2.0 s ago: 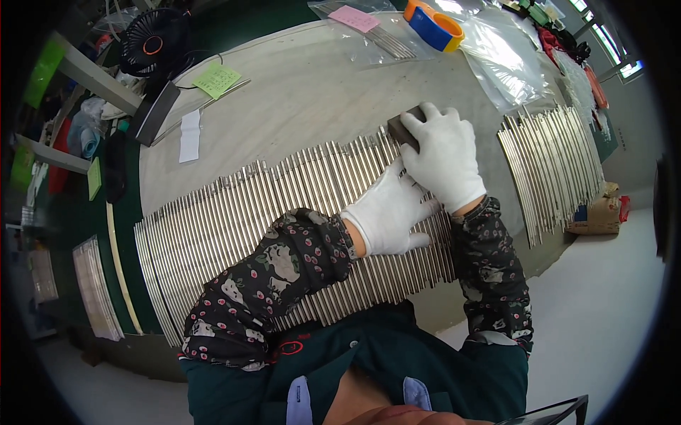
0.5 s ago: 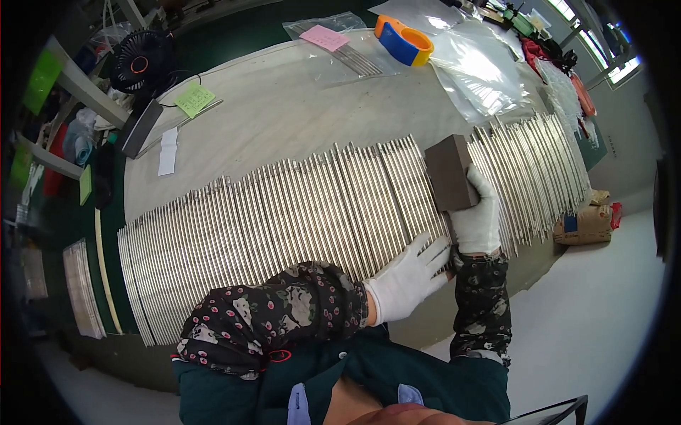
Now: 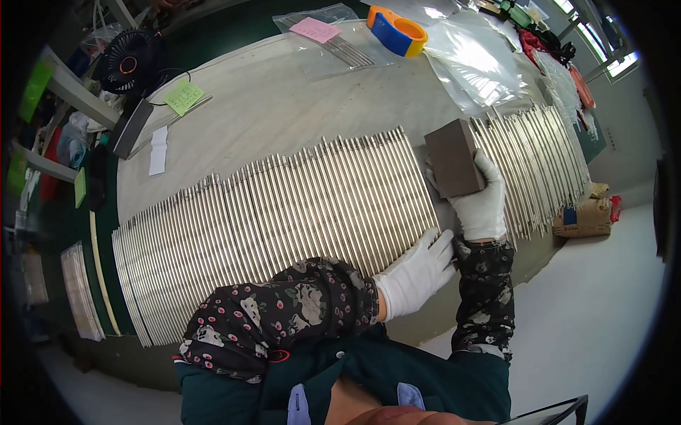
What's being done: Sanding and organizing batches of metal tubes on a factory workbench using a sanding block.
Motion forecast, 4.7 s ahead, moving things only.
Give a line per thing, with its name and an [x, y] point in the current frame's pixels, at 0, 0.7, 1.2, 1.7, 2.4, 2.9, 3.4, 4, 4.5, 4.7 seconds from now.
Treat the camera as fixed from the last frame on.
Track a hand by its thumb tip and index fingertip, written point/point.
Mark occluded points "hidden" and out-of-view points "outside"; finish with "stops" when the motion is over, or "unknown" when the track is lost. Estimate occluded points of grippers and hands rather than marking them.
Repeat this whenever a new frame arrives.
dark brown sanding block: [454, 158] [443, 141] [448, 129] [443, 126] [373, 148] [385, 129] [406, 125] [345, 134] [428, 117] [398, 126]
left hand: [433, 286]/[445, 262] [423, 244]/[437, 205] [425, 247]/[436, 205] [426, 245]/[437, 207] [424, 245]/[428, 213] [429, 244]/[433, 208] [432, 233]/[430, 211] [434, 238]/[444, 206] [406, 293]/[430, 247] [331, 310]/[348, 264]
right hand: [444, 175]/[450, 157] [437, 153]/[450, 127] [437, 145]/[444, 123] [434, 141]/[437, 118] [378, 163]/[372, 140] [386, 146]/[384, 122] [392, 146]/[395, 120] [348, 150]/[348, 121] [422, 129]/[426, 102] [393, 136]/[397, 107]

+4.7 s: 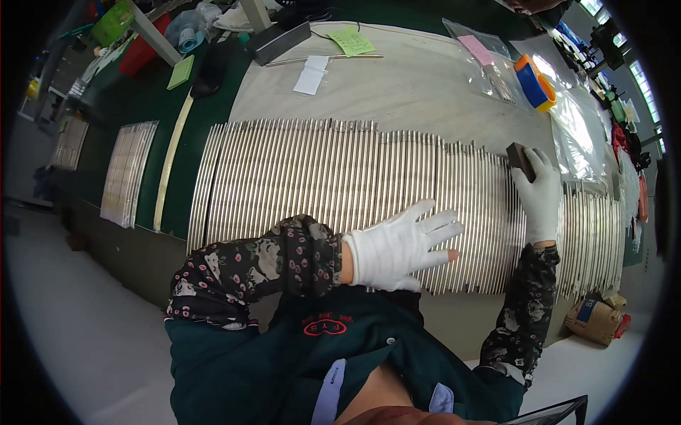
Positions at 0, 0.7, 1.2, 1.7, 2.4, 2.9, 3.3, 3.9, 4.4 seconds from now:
dark brown sanding block: [521, 161] [482, 141] [552, 181] [554, 194] stops
large batch of metal tubes: [431, 209] [409, 206] [426, 210] [425, 207] [423, 206] [424, 203] [415, 202] [402, 197] [404, 202]
small batch of metal tubes: [261, 183] [261, 183] [259, 185] [259, 180] [258, 188] [257, 188] [250, 189] [241, 190] [239, 192]
left hand: [415, 288]/[451, 252] [395, 270]/[419, 229] [330, 247]/[340, 181] [251, 228]/[238, 178] [317, 282]/[338, 227] [317, 280]/[337, 225] [282, 257]/[280, 203] [190, 233]/[200, 178] [156, 210]/[181, 174]
right hand: [515, 168]/[525, 147] [482, 149]/[487, 130] [545, 188]/[561, 176] [485, 240]/[507, 206] [372, 297]/[396, 227] [369, 278]/[396, 219] [325, 292]/[318, 232] [283, 289]/[269, 226] [376, 237]/[400, 182]

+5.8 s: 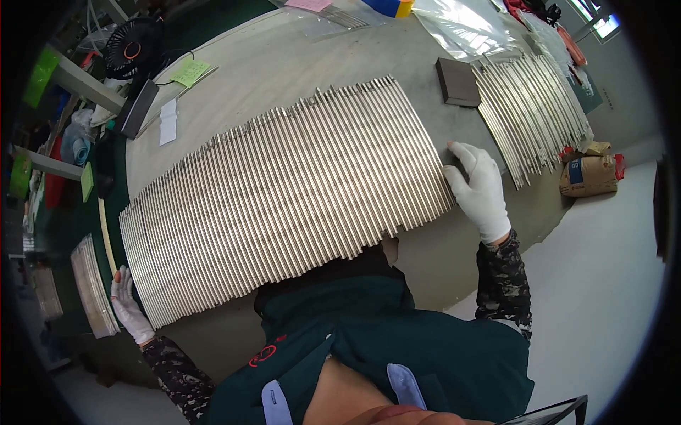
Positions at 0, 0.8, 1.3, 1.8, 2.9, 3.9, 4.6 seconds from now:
right hand: [446, 169]/[449, 147] [450, 191]/[448, 178] [443, 195]/[443, 169] [434, 195]/[439, 159] [408, 200]/[402, 156] [378, 206]/[363, 164] [370, 227]/[350, 221]

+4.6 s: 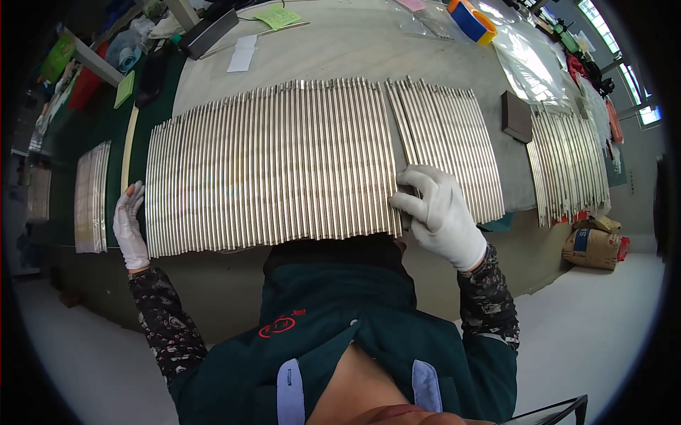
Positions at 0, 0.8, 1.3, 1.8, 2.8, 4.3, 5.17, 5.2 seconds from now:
large batch of metal tubes: [372, 159] [369, 157] [373, 157] [372, 156] [365, 155] [352, 152] [346, 147] [347, 147]
right hand: [413, 215]/[401, 203] [399, 214]/[387, 205] [388, 216]/[369, 208] [371, 221]/[358, 211] [340, 218]/[324, 208] [293, 209]/[276, 202] [279, 198]/[258, 195] [279, 198]/[258, 195]

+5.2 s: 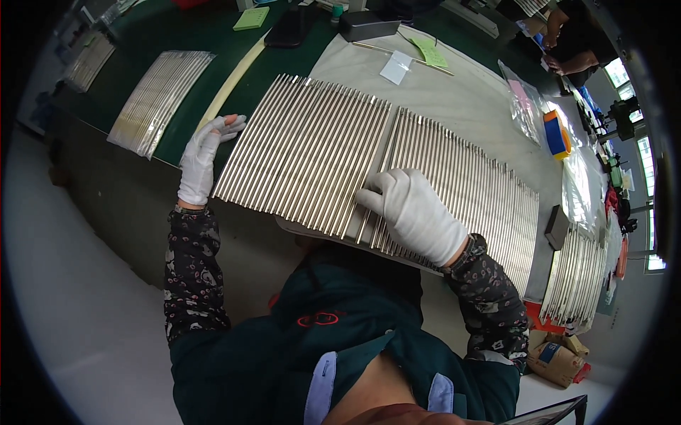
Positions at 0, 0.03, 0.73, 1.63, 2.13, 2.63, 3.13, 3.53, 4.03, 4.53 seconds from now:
large batch of metal tubes: [438, 193] [439, 193] [467, 209] [467, 209] [467, 209] [467, 209] [467, 209] [467, 209] [453, 207] [445, 214]
small batch of metal tubes: [301, 152] [301, 152] [309, 148] [269, 133] [273, 127] stops
clear plastic bag: [583, 189] [583, 189] [583, 189] [583, 189] [583, 189] [583, 189] [581, 183] [592, 180] [539, 156] [539, 156]
left hand: [214, 127]/[233, 117] [214, 127]/[233, 117] [269, 168]/[256, 129] [227, 153]/[218, 115] [385, 231]/[378, 176] [366, 228]/[356, 182] [370, 229]/[354, 182] [383, 227]/[368, 182] [416, 148]/[421, 116] [420, 160]/[420, 126]
right hand: [382, 209]/[366, 197] [383, 209]/[366, 197] [348, 221]/[349, 176] [333, 216]/[339, 178] [540, 189]/[544, 182] [557, 169]/[561, 164] [576, 188]/[574, 190] [589, 190]/[590, 190] [459, 188]/[477, 153] [430, 176]/[452, 142]

